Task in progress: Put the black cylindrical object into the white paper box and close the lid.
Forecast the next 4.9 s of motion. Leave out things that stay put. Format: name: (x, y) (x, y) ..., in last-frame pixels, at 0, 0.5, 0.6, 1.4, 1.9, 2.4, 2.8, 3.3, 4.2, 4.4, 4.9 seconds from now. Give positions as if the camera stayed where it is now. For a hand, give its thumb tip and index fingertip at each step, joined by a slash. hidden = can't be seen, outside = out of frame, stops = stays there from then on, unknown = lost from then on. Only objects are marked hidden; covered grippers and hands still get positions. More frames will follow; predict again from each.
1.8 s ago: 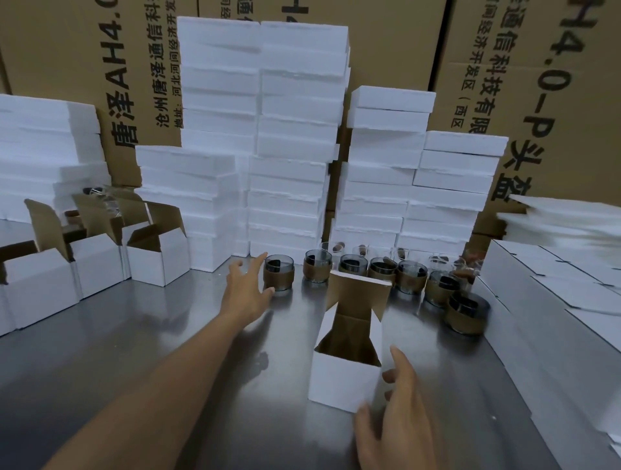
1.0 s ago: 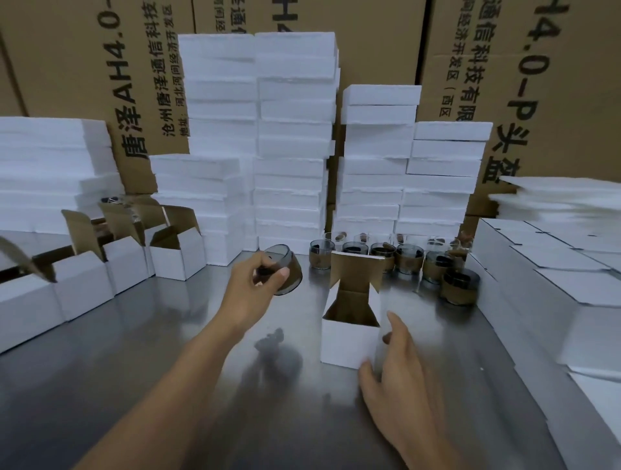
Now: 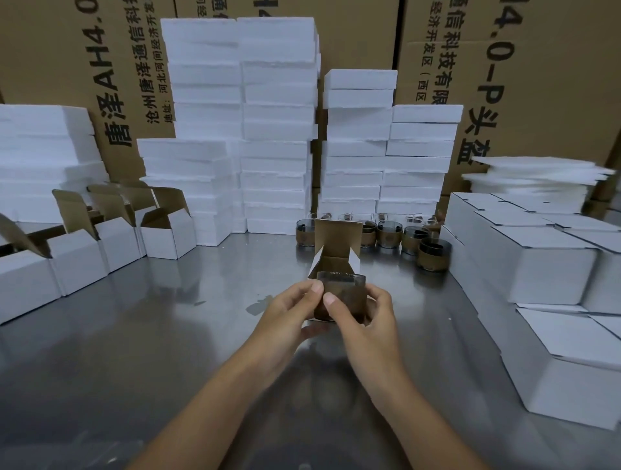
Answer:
black glass cup with brown band: (341, 297) (344, 290) (346, 291) (352, 291) (347, 297) (347, 299) (351, 297) (350, 297) (354, 294) (352, 301) (351, 304)
left hand: (322, 285)/(337, 284) (326, 292)/(324, 282) (329, 294)/(326, 283) (325, 297)/(326, 294) (314, 282)/(333, 288) (317, 283)/(328, 280) (343, 301)/(335, 277) (340, 308)/(336, 277) (329, 291)/(341, 276) (336, 295)/(340, 274) (336, 293)/(341, 278)
right hand: (324, 298)/(348, 282) (346, 284)/(342, 283) (355, 284)/(339, 288) (348, 283)/(356, 276) (317, 309)/(356, 269) (311, 315)/(353, 271) (320, 309)/(359, 279) (321, 312)/(358, 281) (342, 279)/(349, 284) (349, 273)/(345, 291) (350, 271)/(341, 298)

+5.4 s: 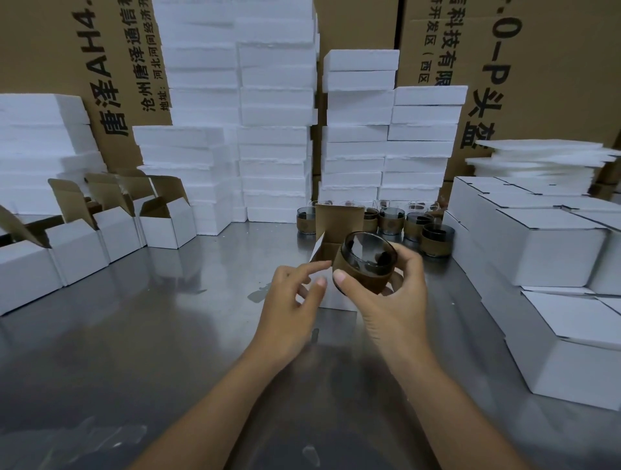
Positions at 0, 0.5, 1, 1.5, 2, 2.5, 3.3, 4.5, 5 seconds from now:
black glass cup with brown band: (365, 263) (351, 255) (362, 255) (367, 258) (354, 273) (351, 282) hidden hidden hidden
small white paper box: (330, 266) (335, 288) (353, 311) (349, 313) (350, 308) (351, 305) (351, 307) (346, 307) (343, 306)
left hand: (325, 272)/(331, 257) (329, 277)/(327, 264) (347, 290)/(343, 295) (347, 293)/(342, 301) (347, 291)/(339, 303) (345, 282)/(353, 266) (335, 277)/(328, 239) (326, 286)/(329, 259) (316, 280)/(316, 263)
right hand: (333, 275)/(377, 244) (328, 273)/(360, 230) (339, 266)/(369, 231) (340, 273)/(355, 258) (345, 273)/(350, 284) (373, 261)/(351, 257) (367, 279)/(371, 241) (346, 283)/(353, 271) (314, 313)/(370, 264)

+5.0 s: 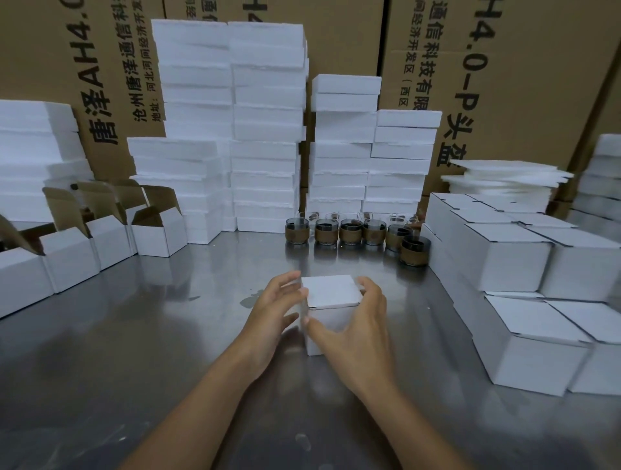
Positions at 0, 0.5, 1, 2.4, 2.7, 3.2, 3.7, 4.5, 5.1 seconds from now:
small white paper box: (331, 310) (386, 282) (583, 287) (569, 292) stops
small white paper box: (159, 229) (159, 229) (159, 229) (159, 229) (159, 229) hidden hidden (321, 273) (335, 278)
left hand: (306, 287)/(306, 271) (300, 296)/(304, 287) (296, 303)/(303, 294) (306, 316)/(313, 307) (254, 295)/(260, 287) unknown
right hand: (305, 316)/(354, 272) (374, 301)/(411, 243) (578, 285)/outside (434, 272)/(434, 266) (346, 319)/(342, 317) unknown

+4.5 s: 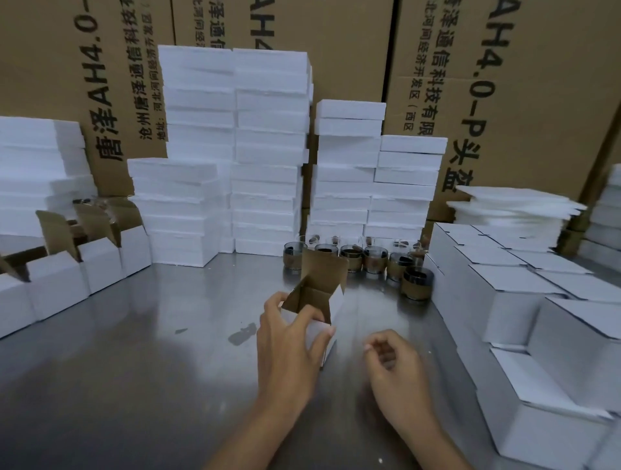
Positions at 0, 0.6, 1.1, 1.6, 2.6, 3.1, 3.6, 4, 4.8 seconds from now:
small white paper box: (312, 315) (327, 315) (326, 312) (332, 320) stops
black glass cup with brown band: (417, 284) (413, 280) (396, 289) (395, 292) (363, 335) (366, 337) (366, 341) (364, 343) (352, 338)
left hand: (334, 324)/(328, 320) (348, 345)/(325, 314) (334, 326)/(324, 305) (321, 313)/(317, 301) (345, 336)/(347, 321) (349, 341)/(345, 321) (333, 330)/(356, 332) (330, 328)/(352, 324) (322, 318)/(339, 309)
right hand: (365, 346)/(361, 349) (403, 290)/(421, 270) (386, 290)/(399, 293) (385, 288)/(428, 272) (372, 326)/(352, 328) (383, 323)/(348, 330) (340, 344)/(370, 313) (333, 352)/(373, 317) (329, 363)/(359, 317)

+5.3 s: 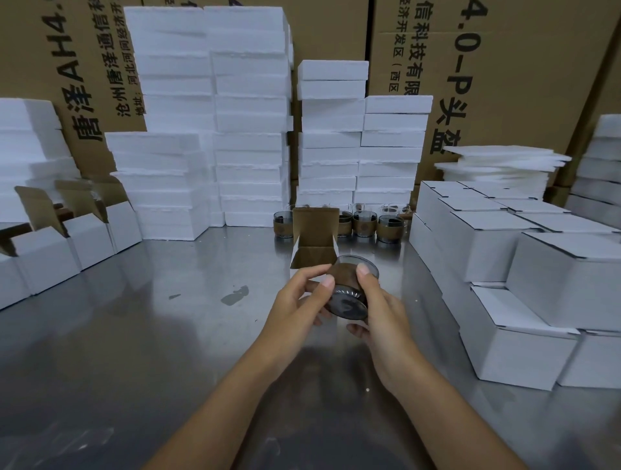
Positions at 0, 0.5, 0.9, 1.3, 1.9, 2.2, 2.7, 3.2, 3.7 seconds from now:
small white paper box: (314, 257) (314, 257) (336, 302) (357, 317) (347, 311) stops
black glass cup with brown band: (350, 287) (359, 272) (360, 259) (366, 261) (349, 280) (339, 293) hidden hidden hidden
left hand: (329, 279)/(338, 265) (307, 278)/(302, 256) (333, 293)/(330, 289) (354, 306)/(338, 306) (345, 303)/(333, 303) (351, 301)/(345, 286) (335, 285)/(320, 246) (316, 265)/(333, 275) (334, 289)/(329, 283)
right hand: (355, 266)/(338, 280) (363, 269)/(365, 258) (358, 267)/(379, 242) (353, 265)/(386, 237) (339, 293)/(345, 296) (352, 280)/(340, 286) (361, 287)/(372, 248) (383, 253)/(357, 271) (345, 281)/(350, 276)

